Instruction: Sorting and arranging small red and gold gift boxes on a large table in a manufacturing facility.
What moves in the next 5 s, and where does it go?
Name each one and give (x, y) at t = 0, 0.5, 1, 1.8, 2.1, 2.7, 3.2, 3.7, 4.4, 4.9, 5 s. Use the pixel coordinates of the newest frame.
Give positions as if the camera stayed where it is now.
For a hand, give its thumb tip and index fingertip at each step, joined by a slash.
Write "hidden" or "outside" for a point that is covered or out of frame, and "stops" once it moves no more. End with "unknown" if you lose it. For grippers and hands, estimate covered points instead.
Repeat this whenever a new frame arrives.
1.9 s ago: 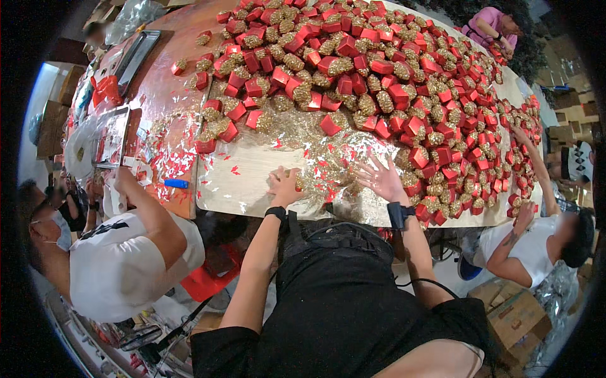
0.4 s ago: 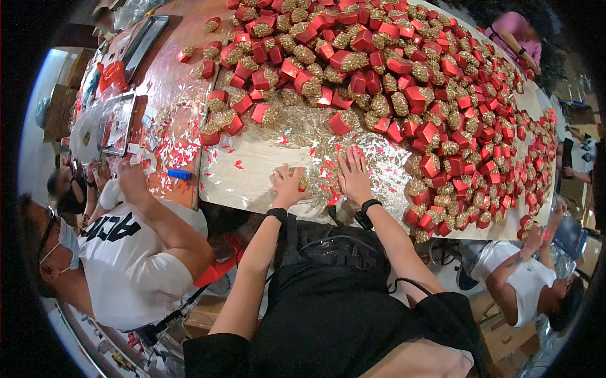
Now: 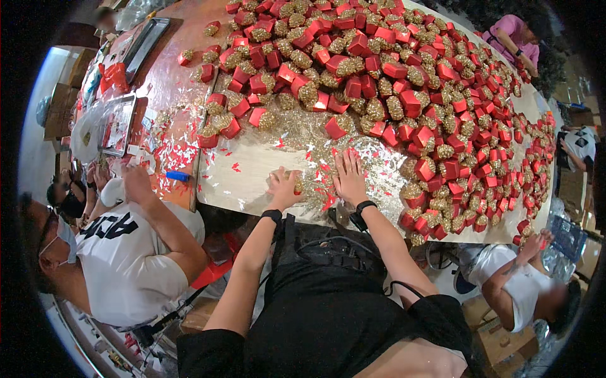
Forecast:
red gift box with gold glitter top: (295, 186) (295, 181) (294, 187) (292, 187) (295, 185) (294, 181) (295, 181) (299, 177) (299, 173) (287, 177) (287, 177)
left hand: (302, 197)/(298, 173) (300, 192)/(297, 168) (299, 192)/(293, 170) (298, 196)/(293, 171) (299, 194)/(295, 174) (303, 197)/(299, 174) (304, 193)/(302, 171) (307, 189)/(305, 166) (313, 185)/(305, 160) (199, 104)/(181, 109) (193, 107)/(175, 113)
right hand: (335, 175)/(339, 155) (392, 146)/(370, 139) (420, 164)/(400, 144) (320, 185)/(318, 167) (338, 170)/(344, 153) (341, 153)/(349, 137) (337, 178)/(346, 159) (343, 145)/(342, 136) (368, 139)/(363, 160) (388, 141)/(381, 141) (390, 149)/(381, 151)

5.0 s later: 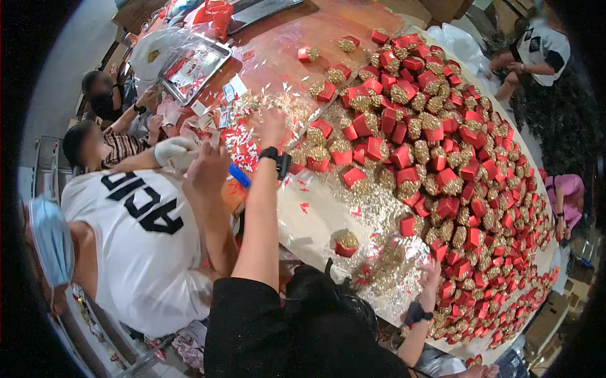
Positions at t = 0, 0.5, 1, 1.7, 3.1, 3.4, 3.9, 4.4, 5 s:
left hand: (289, 117)/(266, 108) (223, 127)/(205, 120) (208, 123)/(201, 124) (314, 190)/(311, 178) (339, 245)/(351, 227) (339, 247)/(351, 229) (340, 247)/(351, 229) (339, 245)/(348, 225) (342, 239)/(351, 213)
right hand: (435, 265)/(427, 261) (408, 283)/(408, 283) (391, 256)/(392, 252) (378, 256)/(381, 247) (365, 287)/(361, 289) (384, 269)/(377, 270) (358, 274)/(359, 279) (372, 263)/(365, 265) (372, 265)/(364, 264)

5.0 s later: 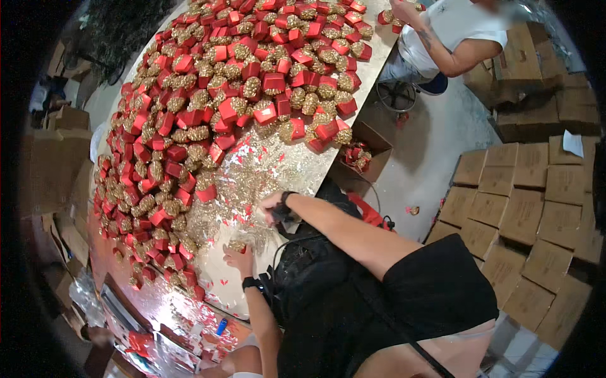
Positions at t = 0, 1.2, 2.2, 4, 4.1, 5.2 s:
red gift box with gold glitter top: (238, 249) hidden (200, 293) (245, 240) (245, 239) (246, 229)
left hand: (250, 241)/(223, 241) (174, 234)/(162, 208) (247, 219)/(170, 208) (256, 231)/(236, 237) (256, 230)/(237, 238) (257, 219)/(234, 227)
right hand: (264, 210)/(267, 216) (190, 215)/(180, 215) (198, 176)/(161, 198) (299, 176)/(300, 183) (299, 175)/(300, 183) (297, 170)/(300, 179)

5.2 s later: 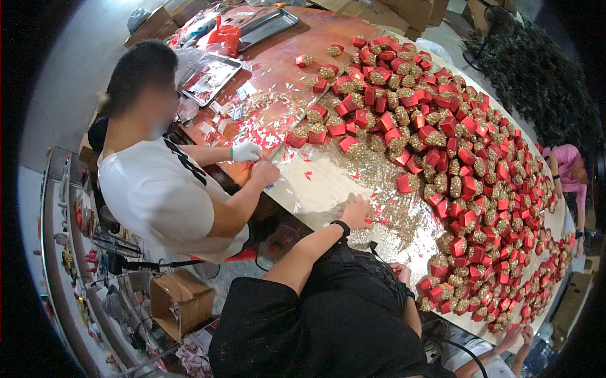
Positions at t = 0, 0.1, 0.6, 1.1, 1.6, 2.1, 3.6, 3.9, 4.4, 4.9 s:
red gift box with gold glitter top: (365, 216) (367, 218) (370, 224) (370, 224) (370, 224) (402, 206) (427, 228) (465, 260) hidden hidden
small red hanging tag: hidden hidden (330, 183) (379, 199) (404, 210) (442, 215) hidden hidden hidden hidden
small red hanging tag: hidden hidden hidden hidden hidden hidden (316, 154) (309, 154) (390, 210) (409, 210)
left hand: (370, 226)/(365, 201) (374, 223)/(366, 201) (329, 188)/(326, 180) (383, 204)/(379, 203) (386, 212)/(373, 196) (404, 219)/(404, 194) (402, 208)/(409, 187) (323, 162)/(315, 149) (385, 220)/(390, 200) (401, 214)/(403, 210)
right hand: (400, 265)/(391, 266) (399, 265)/(391, 266) (392, 265)/(388, 268) (386, 208)/(388, 195) (409, 213)/(409, 207) (451, 216)/(445, 210) (447, 235)/(447, 230) (458, 262)/(482, 258) (386, 222)/(397, 198) (399, 219)/(395, 216)

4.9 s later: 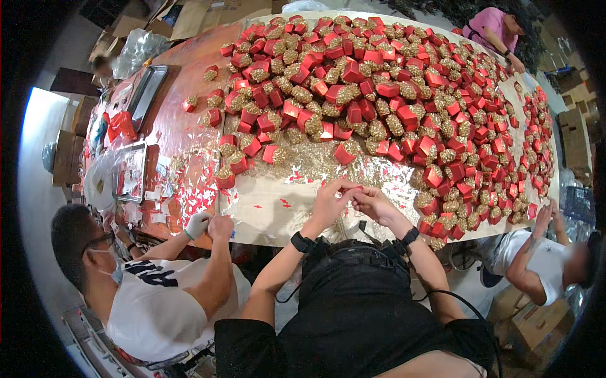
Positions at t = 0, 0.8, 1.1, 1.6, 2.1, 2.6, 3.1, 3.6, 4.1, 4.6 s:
red gift box with gold glitter top: (274, 154) (332, 186) (358, 202) (357, 200) (363, 205) (373, 217) (369, 229) (423, 228) hidden hidden
small red hanging tag: (354, 192) (370, 183) (367, 183) (378, 179) (375, 186) (382, 197) hidden hidden hidden hidden
small red hanging tag: hidden (284, 180) (284, 180) (284, 180) (284, 180) (284, 180) (284, 180) (284, 181) (338, 195) (375, 198)
left hand: (354, 191)/(354, 186) (322, 166)/(325, 169) (358, 188)/(359, 184) (365, 206)/(360, 185) (362, 215)/(358, 195) (366, 225)/(368, 203) (364, 243)/(365, 215) (288, 183)/(278, 172) (337, 194)/(334, 192) (362, 164)/(345, 138)
right hand: (356, 194)/(351, 195) (371, 182)/(365, 179) (369, 183)/(364, 182) (369, 189)/(367, 185) (379, 198)/(374, 196) (387, 209)/(382, 206) (372, 225)/(373, 226) (427, 192)/(423, 188) (333, 208)/(333, 187) (377, 199)/(367, 199)

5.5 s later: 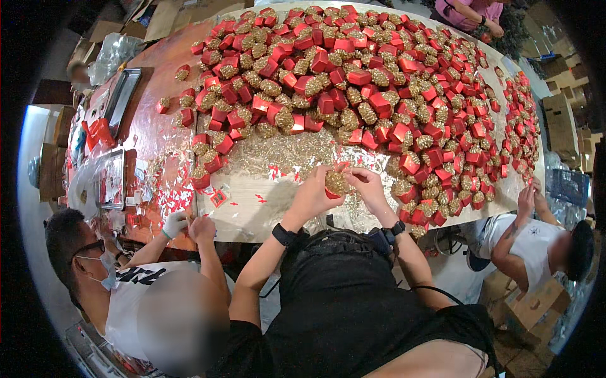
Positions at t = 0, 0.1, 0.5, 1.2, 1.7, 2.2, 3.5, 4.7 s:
red gift box with gold glitter top: (335, 184) (338, 186) (341, 189) (342, 201) (339, 199) (392, 167) hidden hidden
red gift box with gold glitter top: (280, 116) (280, 116) (280, 116) (280, 116) (280, 116) (280, 116) (279, 105) (341, 198)
small red hanging tag: (347, 170) (349, 174) (350, 174) (364, 191) (365, 198) hidden hidden hidden
small red hanging tag: (219, 198) (219, 198) (219, 198) (219, 198) (219, 198) (220, 203) (371, 170) (372, 179)
left hand: (344, 197)/(329, 168) (346, 200)/(332, 172) (346, 201)/(335, 176) (345, 212)/(343, 185) (346, 211)/(340, 185) (236, 196)/(220, 196) (281, 126)/(281, 100) (350, 205)/(337, 185)
right hand: (348, 176)/(344, 170) (348, 176)/(344, 171) (353, 178)/(349, 172) (362, 190)/(358, 190) (361, 196)/(356, 194) (396, 174)/(399, 163) (352, 187)/(346, 186) (365, 189)/(361, 191)

